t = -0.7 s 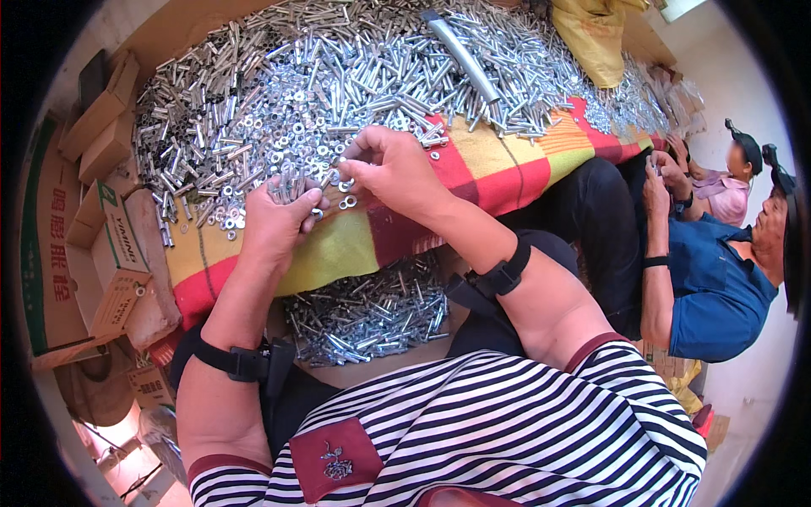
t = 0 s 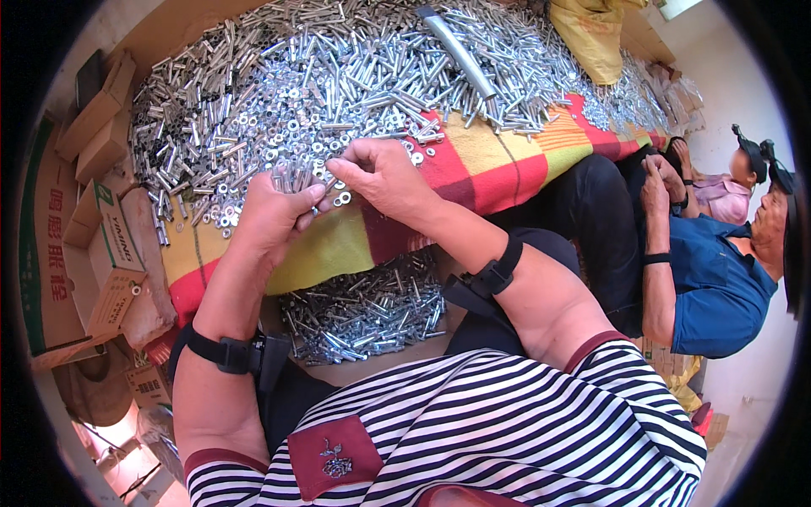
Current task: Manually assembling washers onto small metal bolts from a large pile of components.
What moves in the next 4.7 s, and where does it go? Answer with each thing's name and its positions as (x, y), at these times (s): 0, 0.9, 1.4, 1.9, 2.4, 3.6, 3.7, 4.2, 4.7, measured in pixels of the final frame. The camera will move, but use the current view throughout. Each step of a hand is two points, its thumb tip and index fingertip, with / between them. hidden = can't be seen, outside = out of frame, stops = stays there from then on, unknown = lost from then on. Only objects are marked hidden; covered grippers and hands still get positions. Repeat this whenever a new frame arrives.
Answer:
bunch of metal bolts: (293, 179) (301, 207) (282, 188) (289, 188) (305, 191) (302, 183) (300, 183) (328, 195) (300, 193)
small metal nut: hidden hidden hidden hidden (339, 184) (340, 177) (336, 181) (372, 197) (351, 180)
left hand: (326, 188)/(325, 183) (323, 220)/(329, 218) (305, 197)/(304, 196) (309, 193)/(305, 189) (326, 201)/(326, 191) (329, 193)/(325, 187) (325, 194)/(324, 188) (353, 208)/(348, 204) (329, 199)/(324, 195)
right hand: (332, 166)/(346, 178) (359, 180)/(353, 168) (344, 181)/(348, 169) (348, 186)/(352, 175) (341, 181)/(346, 183) (346, 171)/(341, 170) (343, 175)/(345, 179) (375, 114)/(336, 127) (407, 108)/(361, 103)

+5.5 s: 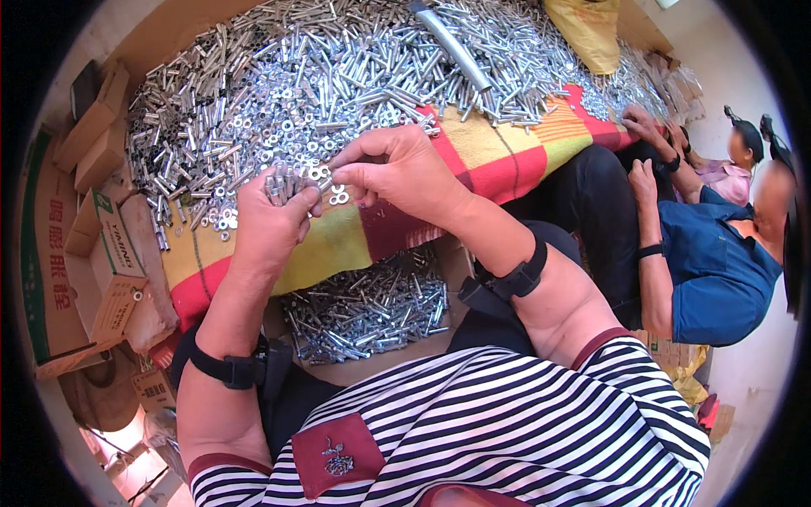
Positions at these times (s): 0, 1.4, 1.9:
left hand: (315, 187)/(311, 182) (321, 206)/(325, 209) (316, 198)/(314, 197)
right hand: (343, 176)/(341, 172) (372, 164)/(370, 158) (353, 177)/(360, 168)

